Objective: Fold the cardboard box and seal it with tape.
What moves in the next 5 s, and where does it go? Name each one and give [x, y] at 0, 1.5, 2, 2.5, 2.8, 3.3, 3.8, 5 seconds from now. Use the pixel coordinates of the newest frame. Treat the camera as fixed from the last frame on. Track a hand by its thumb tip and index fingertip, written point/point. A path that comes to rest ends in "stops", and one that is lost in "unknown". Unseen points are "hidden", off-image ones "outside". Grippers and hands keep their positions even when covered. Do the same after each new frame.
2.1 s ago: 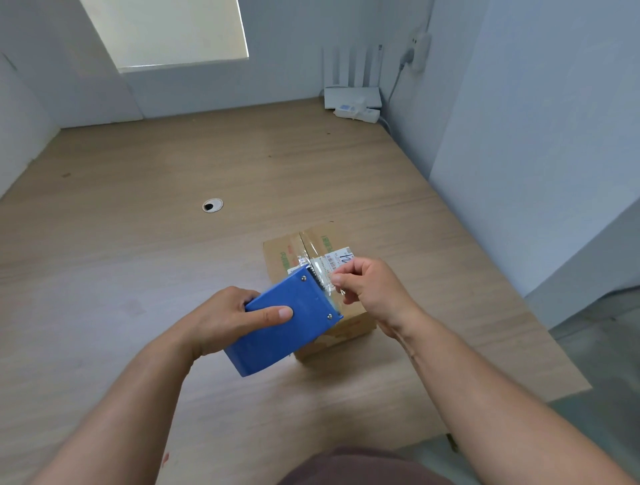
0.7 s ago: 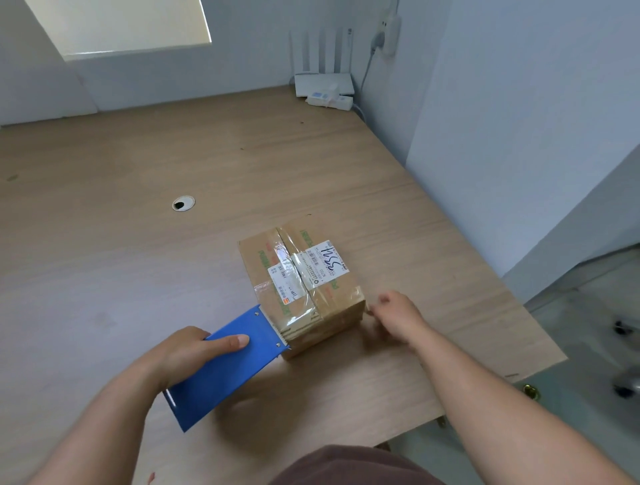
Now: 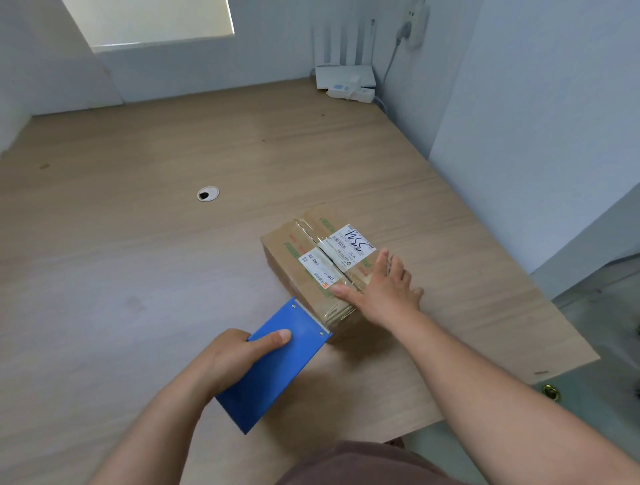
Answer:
small cardboard box with white labels: [324, 268] [324, 268] [324, 268] [324, 268] [324, 268] [324, 268] [324, 268] [359, 246]
blue tape dispenser with tape roll: [270, 364] [226, 318] [226, 326] stops
left hand: [291, 331]/[268, 360] [247, 316]/[226, 321] [296, 285]/[296, 286] [321, 300]/[293, 268] [306, 304]/[292, 268] [291, 304]/[290, 266] [296, 294]/[292, 274] [335, 298]/[343, 281]
right hand: [330, 285]/[388, 247] [342, 274]/[383, 261] [359, 267]/[383, 268] [353, 299]/[370, 243] [373, 294]/[366, 252] [374, 293]/[370, 249] [374, 283]/[369, 259] [356, 283]/[365, 243]

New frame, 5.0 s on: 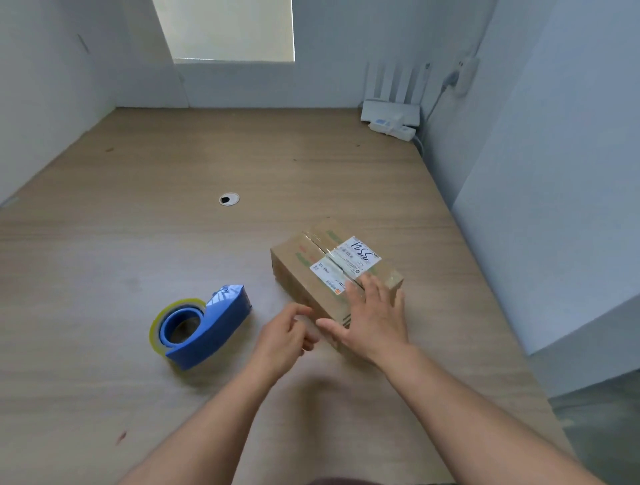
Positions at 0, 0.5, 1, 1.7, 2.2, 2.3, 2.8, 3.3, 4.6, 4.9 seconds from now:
small cardboard box with white labels: [335, 280] [345, 294] [329, 291] [323, 287] [309, 285] stops
blue tape dispenser with tape roll: [200, 326] [200, 326] [200, 326] [199, 320] [203, 314] [211, 307] [261, 307] [271, 315] [229, 342] [238, 344]
left hand: [299, 326]/[312, 311] [312, 294]/[278, 261] [327, 327]/[291, 312] [231, 319]/[201, 310] [224, 318]/[206, 324] [226, 314]/[212, 315] [261, 326]/[260, 301] [280, 328]/[274, 309] [259, 318]/[231, 338] [266, 318]/[238, 336]
right hand: [319, 316]/[348, 278] [410, 291]/[407, 264] [331, 292]/[371, 258] [323, 319]/[361, 271] [320, 322]/[341, 273] [320, 323]/[341, 274] [325, 287]/[340, 253] [322, 276]/[321, 282] [373, 311]/[371, 322] [371, 291]/[392, 289]

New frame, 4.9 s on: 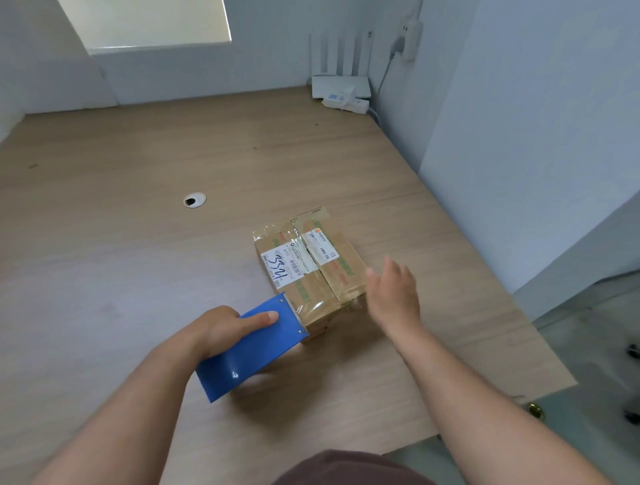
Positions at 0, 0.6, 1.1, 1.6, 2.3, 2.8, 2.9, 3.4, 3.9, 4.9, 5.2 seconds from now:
blue tape dispenser with tape roll: [250, 347] [240, 356] [201, 317] [200, 326] stops
left hand: [275, 314]/[247, 339] [269, 319]/[234, 340] [227, 308]/[209, 320] [240, 298]/[217, 290] [270, 291]/[280, 296] [286, 314]/[272, 273] [278, 318]/[268, 278] [266, 311]/[267, 274] [274, 309]/[270, 276] [281, 299]/[271, 274] [283, 281]/[257, 260]
right hand: [372, 266]/[389, 260] [311, 292]/[370, 258] [318, 279]/[368, 258] [332, 285]/[359, 266] [360, 272]/[359, 281] [341, 306]/[335, 263] [339, 307]/[335, 263] [362, 306]/[346, 268] [362, 303]/[340, 264] [357, 293]/[350, 275] [350, 265]/[358, 246]

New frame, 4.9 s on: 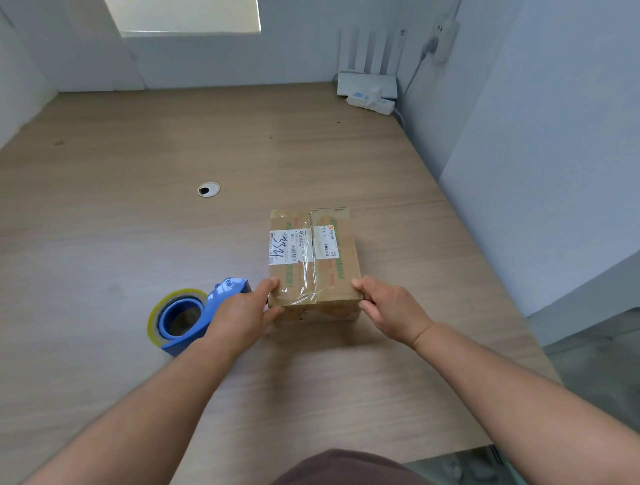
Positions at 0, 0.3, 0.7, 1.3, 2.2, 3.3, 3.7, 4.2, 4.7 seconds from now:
small cardboard box with white labels: [315, 264] [315, 264] [328, 303] [322, 215] [326, 274] [333, 282] [331, 273] [323, 262] [318, 271]
left hand: [281, 299]/[275, 273] [284, 282]/[261, 257] [275, 268]/[281, 283] [240, 200]/[268, 219] [282, 262]/[287, 283] [324, 328]/[280, 280] [331, 293]/[271, 257] [258, 272]/[260, 285] [263, 284]/[258, 272]
right hand: [360, 301]/[354, 282] [356, 271]/[366, 253] [355, 258]/[358, 277] [386, 217]/[370, 207] [389, 247]/[383, 263] [336, 181]/[357, 191] [342, 193]/[361, 186] [376, 251]/[385, 251] [396, 255]/[395, 260]

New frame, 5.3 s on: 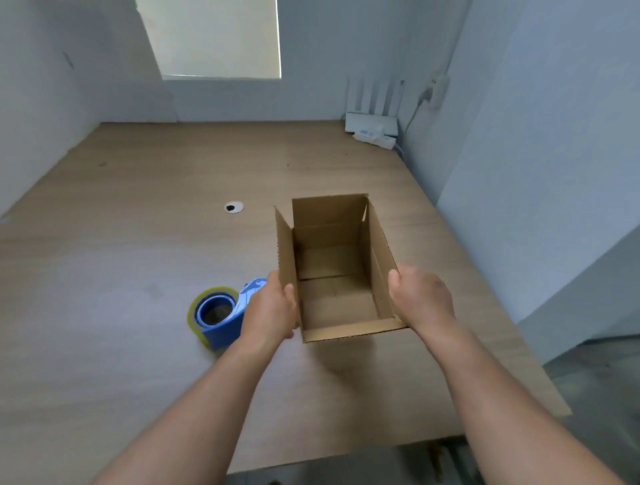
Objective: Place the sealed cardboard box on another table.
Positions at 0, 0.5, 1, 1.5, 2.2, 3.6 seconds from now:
small cardboard box with white labels: [336, 270] [354, 313] outside hidden hidden hidden
left hand: [282, 284]/[283, 281] [296, 373]/[296, 377] outside unknown
right hand: [402, 269]/[401, 283] [433, 284]/[448, 309] [278, 425]/[292, 440] outside unknown

